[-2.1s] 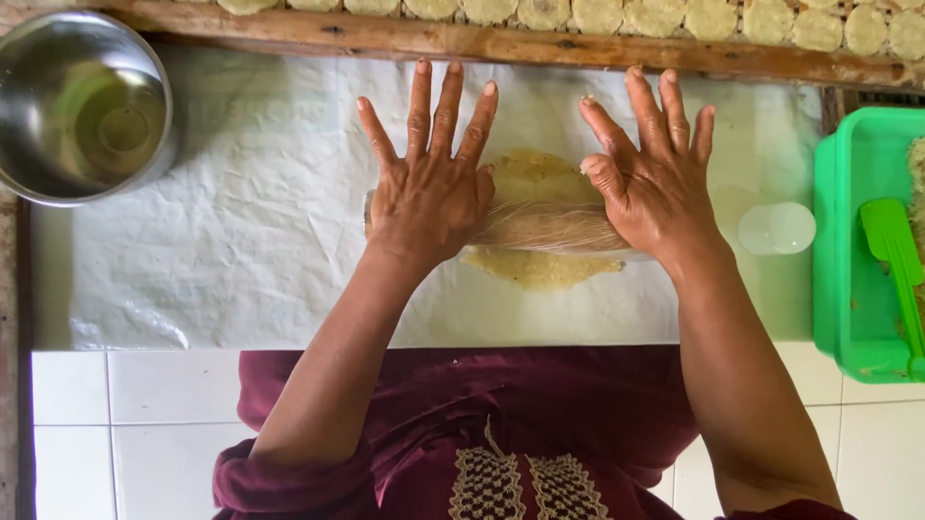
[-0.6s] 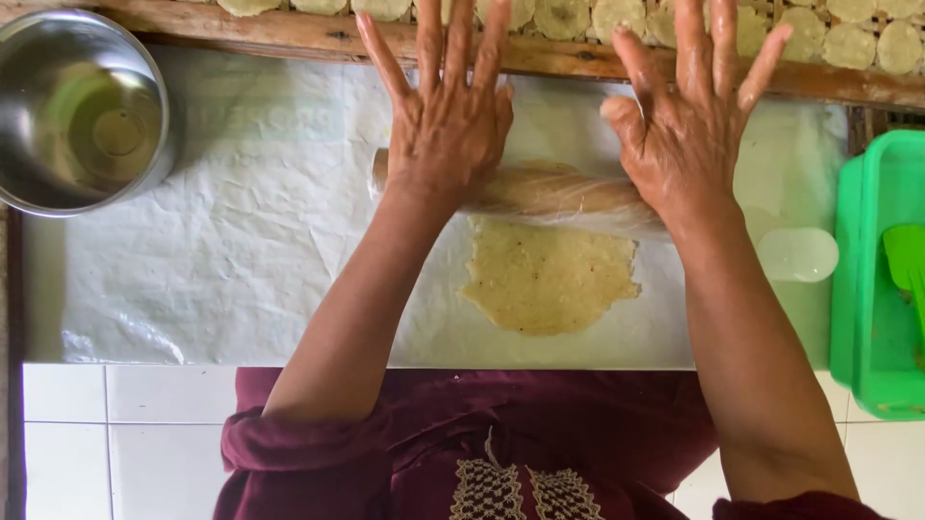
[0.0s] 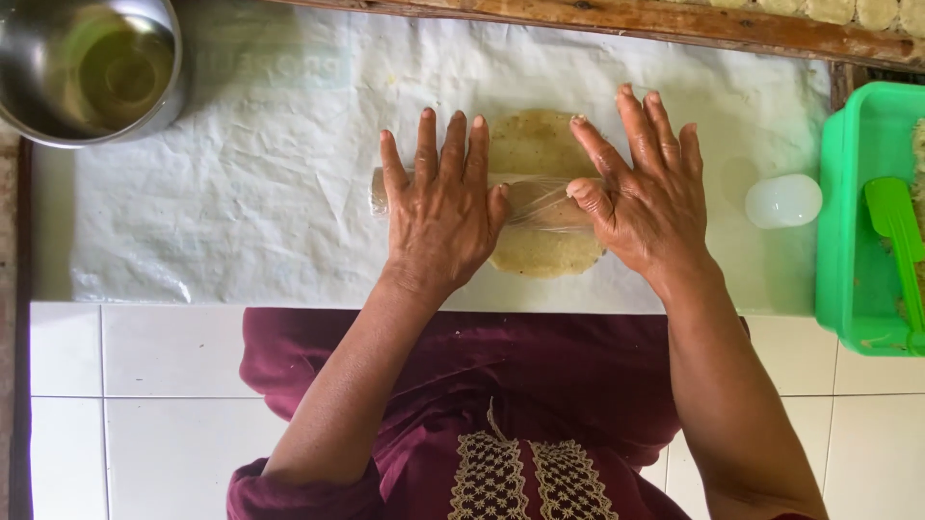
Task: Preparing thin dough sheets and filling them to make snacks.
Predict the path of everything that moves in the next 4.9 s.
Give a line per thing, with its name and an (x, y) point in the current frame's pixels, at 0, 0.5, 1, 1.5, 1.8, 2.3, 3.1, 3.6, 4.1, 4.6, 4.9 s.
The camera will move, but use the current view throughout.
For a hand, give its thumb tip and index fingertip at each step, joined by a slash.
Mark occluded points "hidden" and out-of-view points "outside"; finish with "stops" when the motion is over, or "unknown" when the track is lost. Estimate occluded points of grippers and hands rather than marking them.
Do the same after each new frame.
plastic-wrapped wooden rolling pin: (528, 202) (527, 216) (531, 257) (541, 161) (537, 189) (543, 188) (543, 188) (547, 199) (515, 92) (464, 72) (467, 71)
thin yellow dough sheet: (542, 194) (542, 194) (542, 194) (542, 194) (542, 194) (542, 194) (542, 194) (542, 194) (542, 194) (535, 193) (521, 220)
left hand: (499, 187)/(474, 119) (492, 230)/(468, 157) (488, 292)/(473, 221) (519, 96)/(512, 9) (521, 170)/(511, 96) (523, 191)/(504, 138) (521, 182)/(499, 140) (519, 204)/(509, 115) (453, 173)/(442, 80) (403, 149)/(364, 42) (404, 150)/(365, 45)
right hand: (567, 189)/(577, 124) (566, 223)/(591, 148) (570, 303)/(606, 214) (600, 92)/(597, 40) (587, 179)/(593, 99) (727, 216)/(707, 168) (701, 227)/(744, 160) (790, 198)/(796, 151) (799, 151)/(795, 105) (549, 119)/(552, 88) (554, 197)/(543, 177)

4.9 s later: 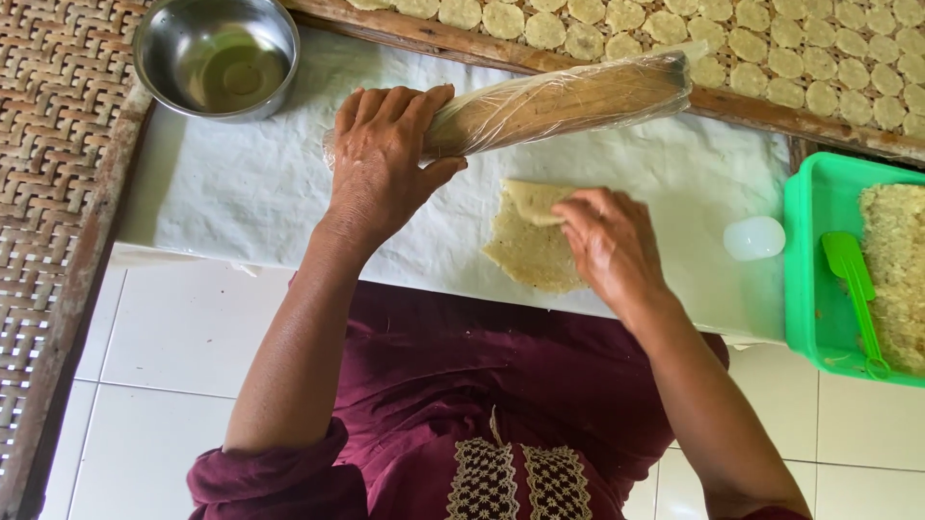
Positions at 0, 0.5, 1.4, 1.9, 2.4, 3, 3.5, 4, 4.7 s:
plastic-wrapped wooden rolling pin: (513, 116) (513, 125) (507, 170) (540, 225) (548, 247) (549, 219) (540, 241) (544, 243) (534, 242)
thin yellow dough sheet: (541, 235) (551, 232) (571, 219) stops
left hand: (458, 169)/(446, 91) (461, 178)/(447, 101) (465, 207)/(461, 139) (493, 253)/(507, 189) (506, 275)/(519, 215) (534, 167)/(525, 111) (515, 231)/(501, 180) (511, 228)/(501, 169) (496, 222)/(480, 170)
right hand: (566, 226)/(558, 208) (543, 295)/(539, 265) (685, 206)/(665, 197) (697, 246)/(685, 220) (696, 271)/(696, 244) (605, 162)/(610, 125) (592, 223)/(598, 184) (603, 230)/(606, 189) (588, 220)/(585, 182)

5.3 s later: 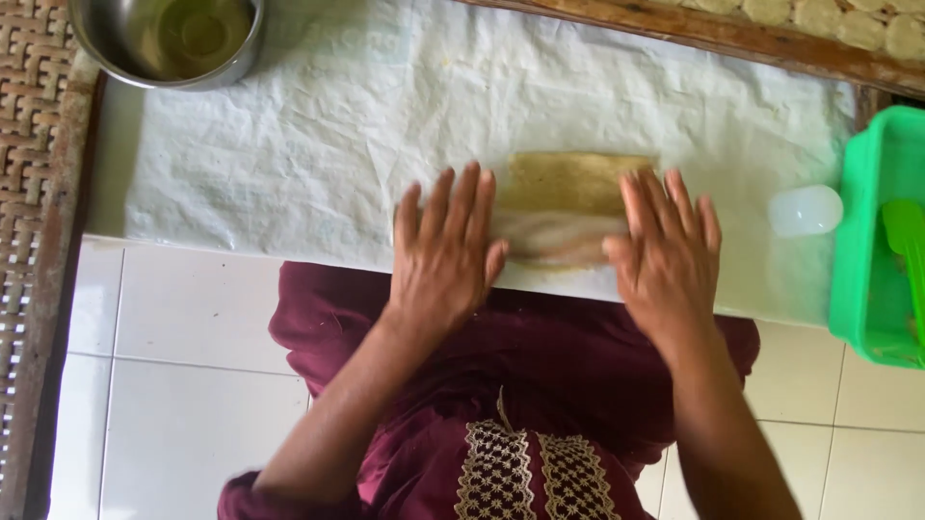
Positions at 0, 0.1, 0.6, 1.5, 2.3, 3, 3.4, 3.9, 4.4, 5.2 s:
plastic-wrapped wooden rolling pin: (546, 237) (543, 212) (545, 217) (553, 202) (546, 246) (515, 162) (498, 156) (507, 174) (488, 156) (535, 254)
thin yellow dough sheet: (575, 202) (575, 202) (575, 202) (575, 202) (575, 202) (575, 202) (533, 218) (549, 223) (539, 202) (557, 200)
left hand: (501, 243)/(481, 173) (501, 201)/(481, 135) (517, 220)/(500, 160) (520, 151)/(518, 75) (500, 259)/(484, 182) (462, 202)/(432, 104) (445, 198)/(414, 104) (450, 214)/(423, 119) (432, 203)/(401, 110) (494, 271)/(491, 182)
right hand: (605, 234)/(623, 176) (603, 185)/(610, 135) (616, 188)/(607, 145) (634, 176)/(632, 129) (602, 269)/(647, 197) (542, 264)/(537, 201) (551, 242)/(554, 179) (586, 253)/(599, 204) (556, 242)/(566, 238) (593, 274)/(617, 207)

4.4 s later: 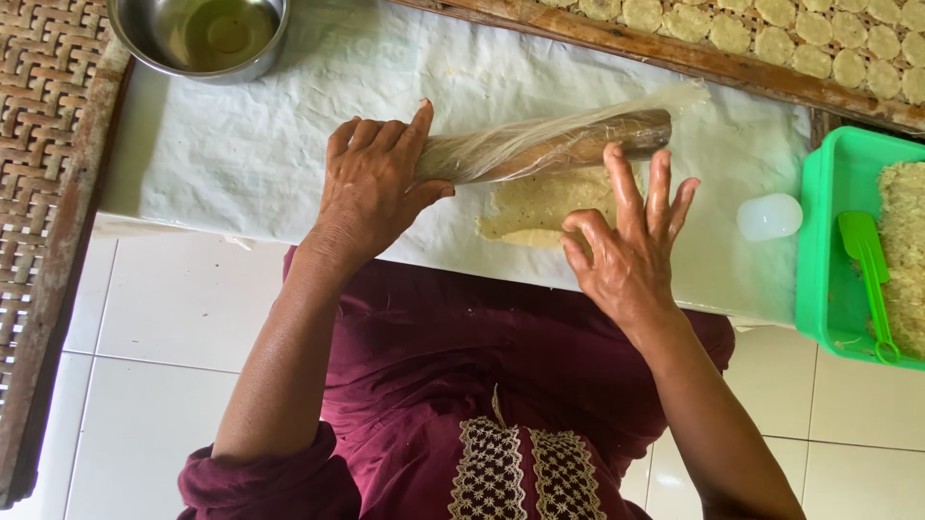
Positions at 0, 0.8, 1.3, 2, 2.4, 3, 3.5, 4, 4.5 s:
plastic-wrapped wooden rolling pin: (506, 152) (547, 246) (555, 211) (554, 244) (559, 216) (556, 241) (561, 188) (560, 241) (575, 209)
thin yellow dough sheet: (549, 199) (570, 195) stops
left hand: (450, 195)/(427, 104) (506, 261)/(508, 176) (536, 161)/(528, 92) (512, 221)/(502, 159) (516, 168)/(521, 102) (510, 233)/(499, 168) (520, 107)/(508, 44) (510, 266)/(517, 185) (542, 227)/(536, 142)
right hand: (563, 239)/(573, 235) (601, 265)/(625, 205) (622, 165)/(622, 140) (615, 219)/(616, 179) (615, 166)/(607, 130) (605, 238)/(612, 181) (623, 130)/(615, 94) (591, 262)/(601, 198) (601, 232)/(611, 178)

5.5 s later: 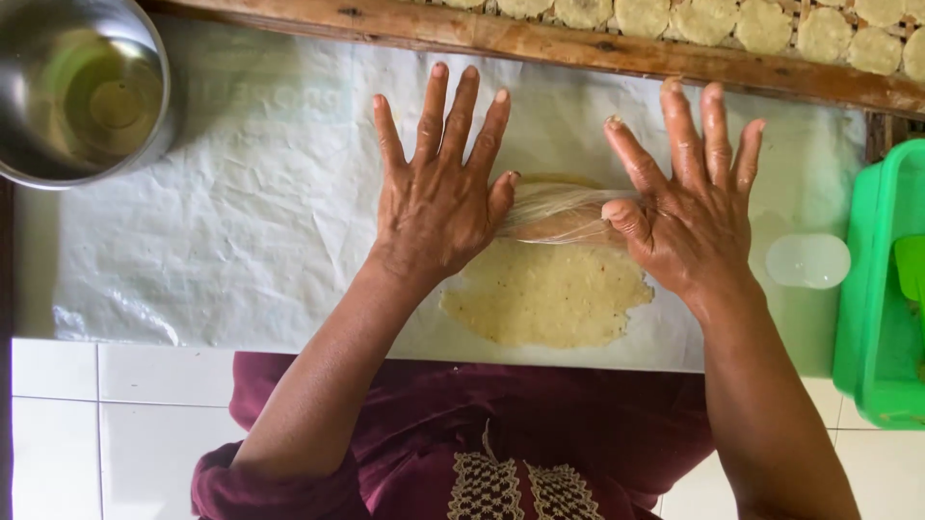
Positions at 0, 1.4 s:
plastic-wrapped wooden rolling pin: (549, 214) (539, 331)
left hand: (511, 172)/(500, 92) (484, 351)/(480, 272)
right hand: (608, 210)/(611, 124) (586, 360)/(598, 290)

